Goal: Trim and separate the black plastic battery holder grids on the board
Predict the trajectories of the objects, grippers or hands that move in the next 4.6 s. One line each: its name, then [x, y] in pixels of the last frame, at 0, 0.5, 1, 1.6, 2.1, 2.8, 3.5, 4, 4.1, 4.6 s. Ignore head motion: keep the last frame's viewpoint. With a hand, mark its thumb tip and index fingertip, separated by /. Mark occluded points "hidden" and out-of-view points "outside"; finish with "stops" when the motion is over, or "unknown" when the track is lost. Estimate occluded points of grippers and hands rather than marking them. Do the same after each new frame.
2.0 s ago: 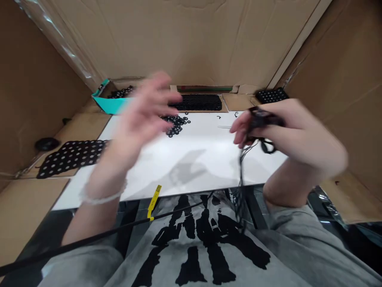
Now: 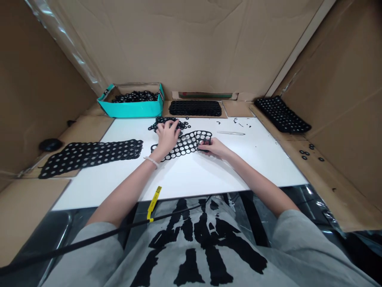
black open-hole grid sheet: [184, 144] [180, 146] [184, 145] [176, 147] [175, 147] [215, 154] [186, 69] [193, 107] stops
left hand: [181, 129]/[181, 123] [200, 146]/[198, 145] [186, 133]/[186, 125] [201, 148]/[199, 147] [196, 142]/[197, 148] [168, 126]/[170, 125] [166, 134]/[170, 131] [166, 119]/[170, 115] [172, 114]/[176, 108] [169, 105]/[171, 109]
right hand: [197, 148]/[202, 147] [198, 144]/[200, 146] [198, 146]/[200, 148] [197, 144]/[199, 146] [197, 141]/[201, 148] [231, 130]/[229, 134] [200, 44]/[196, 56] [214, 101]/[218, 104] [213, 99]/[217, 102] [214, 103]/[219, 106]

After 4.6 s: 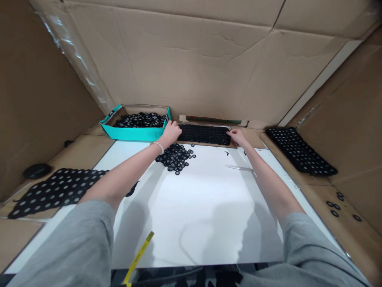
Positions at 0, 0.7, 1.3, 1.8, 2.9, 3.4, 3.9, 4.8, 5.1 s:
pile of small black rings: [175, 157] [173, 157] [171, 157] [171, 157] [169, 152] [138, 105] [172, 166] stops
left hand: [177, 131]/[179, 134] [161, 148]/[156, 143] [166, 149]/[167, 144] [169, 148]/[171, 144] [164, 145]/[167, 140] [132, 97]/[136, 97] [142, 119]/[142, 121] [157, 151]/[162, 145] [156, 153]/[161, 149]
right hand: [226, 131]/[230, 135] [181, 152]/[188, 142] [170, 152]/[175, 145] [173, 147]/[171, 147] [173, 144]/[169, 144] [140, 92]/[137, 98] unknown

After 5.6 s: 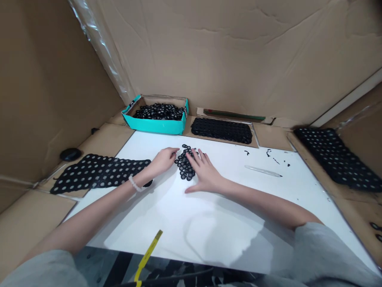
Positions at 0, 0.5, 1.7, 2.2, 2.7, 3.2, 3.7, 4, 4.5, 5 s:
pile of small black rings: [186, 163] [183, 159] [187, 162] [190, 157] [192, 161] [192, 161] [177, 156] [169, 161] [172, 162] [177, 163]
left hand: [175, 154]/[181, 148] [164, 151]/[168, 146] [164, 141]/[166, 142] [165, 135]/[167, 129] [169, 160]/[169, 160] [171, 133]/[169, 132] [169, 151]/[178, 146] [155, 146]/[162, 146] [164, 167]/[163, 162] [164, 148]/[162, 148]
right hand: [184, 187]/[187, 152] [175, 166]/[175, 154] [182, 162]/[184, 163] [186, 146]/[186, 150] [163, 91]/[165, 104] [189, 149]/[195, 138] [169, 164]/[176, 139] [164, 172]/[161, 148] [171, 164]/[170, 162] [174, 164]/[173, 162]

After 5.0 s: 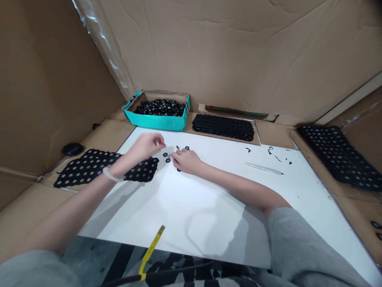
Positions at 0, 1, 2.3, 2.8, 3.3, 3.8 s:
left hand: [165, 144]/[163, 144] [155, 135]/[157, 133] [156, 144]/[159, 143] [179, 144]/[180, 146] [162, 103]/[164, 94] [151, 146]/[154, 145]
right hand: [175, 160]/[174, 158] [158, 90]/[165, 97] [174, 161]/[176, 162] [174, 160]/[180, 163] [178, 117]/[184, 131] [176, 104]/[181, 111]

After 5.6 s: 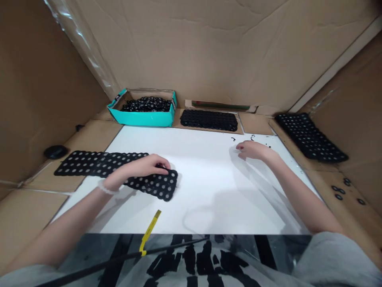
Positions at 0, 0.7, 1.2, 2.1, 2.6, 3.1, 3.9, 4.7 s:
black ring-filled grid sheet: [142, 177] [182, 180] [181, 180] [180, 179] [180, 181] [180, 182] [182, 184] [180, 183]
white pen-like trimming tool: hidden [288, 231] [271, 208] [264, 208] [268, 209] [261, 210] [265, 216] [262, 202]
left hand: [168, 172]/[169, 174] [214, 164]/[211, 162] [214, 164]/[212, 162] [214, 164]/[212, 163] [214, 164]/[212, 163] [213, 164]/[211, 164] [214, 164]/[214, 162] [213, 173]/[205, 170]

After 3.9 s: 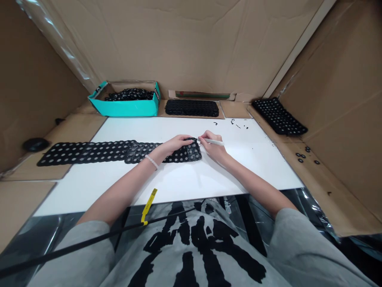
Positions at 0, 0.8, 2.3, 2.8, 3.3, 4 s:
left hand: [195, 142]/[196, 142] [196, 151]/[189, 150] [195, 147]/[191, 148] stops

